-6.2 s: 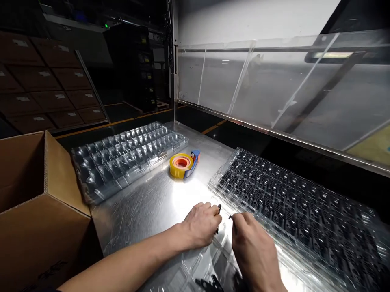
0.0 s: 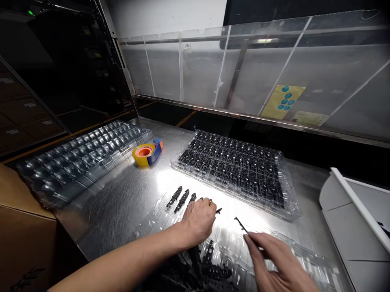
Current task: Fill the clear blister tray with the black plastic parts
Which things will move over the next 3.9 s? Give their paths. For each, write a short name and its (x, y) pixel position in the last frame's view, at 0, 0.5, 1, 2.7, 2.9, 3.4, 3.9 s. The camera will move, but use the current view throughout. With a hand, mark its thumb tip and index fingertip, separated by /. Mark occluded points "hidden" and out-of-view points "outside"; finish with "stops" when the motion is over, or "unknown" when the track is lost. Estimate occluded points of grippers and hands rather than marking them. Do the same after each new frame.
black plastic part: (241, 225) (226, 224) (224, 225) (225, 223) (225, 223) (225, 223) hidden
black plastic part: hidden hidden hidden (235, 240) (234, 233) (237, 230) hidden
black plastic part: hidden hidden hidden (218, 258) (219, 256) (232, 249) (239, 234)
left hand: (212, 216)/(211, 214) (216, 228)/(218, 224) (223, 219)/(216, 210) (194, 266)/(197, 273) (205, 255)/(211, 264) (231, 242)/(230, 238) (233, 236)/(239, 228)
right hand: (248, 242)/(251, 236) (223, 248)/(224, 236) (225, 238)/(226, 227) (245, 224)/(242, 221) (236, 220)/(235, 211) unknown

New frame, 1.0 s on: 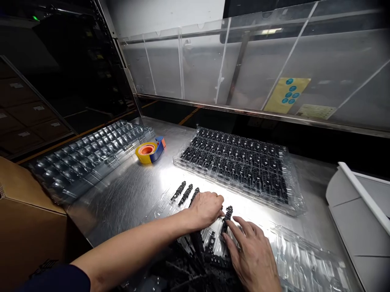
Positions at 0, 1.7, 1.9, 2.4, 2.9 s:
black plastic part: hidden (237, 234) (236, 228) (238, 224) hidden
black plastic part: hidden (219, 252) (220, 250) (233, 243) (240, 229)
left hand: (225, 214)/(218, 206) (196, 259)/(200, 265) (207, 249)/(213, 257) (231, 235)/(231, 232) (235, 231)/(241, 223)
right hand: (227, 233)/(227, 222) (247, 220)/(244, 216) (238, 215)/(237, 207) unknown

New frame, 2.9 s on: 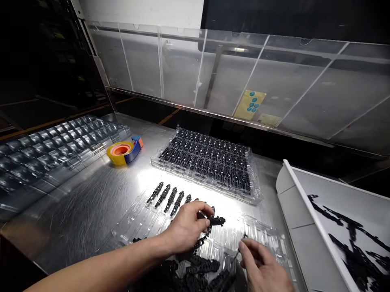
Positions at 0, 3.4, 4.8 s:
black plastic part: (213, 221) (230, 230) (230, 230)
black plastic part: (239, 249) (251, 234) (240, 235)
left hand: (208, 224)/(213, 216) (215, 215)/(223, 217) (194, 253)/(201, 250)
right hand: (240, 240)/(241, 245) (258, 250)/(257, 238) (218, 276)/(212, 266)

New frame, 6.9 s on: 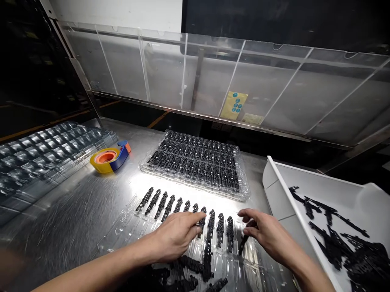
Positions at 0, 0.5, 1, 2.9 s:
black plastic part: (244, 239) (239, 237) hidden (226, 224)
left hand: (200, 228)/(207, 223) (204, 222)/(208, 224) (250, 253)/(248, 235) (197, 248)/(195, 250)
right hand: (245, 224)/(237, 216) (243, 233)/(239, 222) unknown

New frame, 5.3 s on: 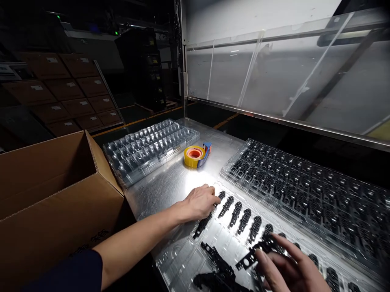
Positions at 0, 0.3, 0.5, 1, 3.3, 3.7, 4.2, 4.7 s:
black plastic part: (203, 225) (214, 218) stops
black plastic part: hidden hidden (230, 223) (209, 234) (221, 227) stops
black plastic part: hidden hidden hidden (202, 257) (232, 241) stops
black plastic part: hidden hidden hidden hidden hidden (201, 271) (193, 233) (193, 242)
black plastic part: hidden hidden hidden hidden (267, 265) (238, 253) (244, 252) (235, 251)
left hand: (214, 206)/(217, 206) (218, 222)/(219, 217) (214, 259)/(211, 249) (188, 253)/(190, 258) outside (194, 261)/(203, 264) (193, 231)/(195, 232) (191, 256)/(190, 260)

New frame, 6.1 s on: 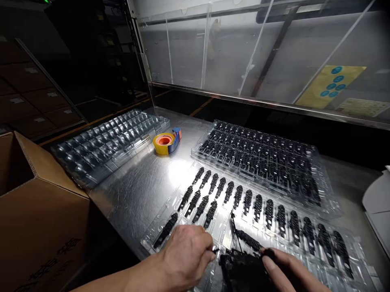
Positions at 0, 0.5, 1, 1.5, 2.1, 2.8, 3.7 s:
black plastic part: (215, 250) (224, 223) (224, 217) (213, 218) stops
black plastic part: hidden hidden hidden outside outside (317, 267) (319, 275)
black plastic part: hidden (295, 286) (295, 286) (294, 291) outside (303, 272) (302, 270)
left hand: (208, 251)/(208, 254) (218, 227)/(223, 236) (208, 228)/(218, 231) (282, 276)/(277, 272) outside (305, 281)/(287, 271) (261, 243)/(271, 249)

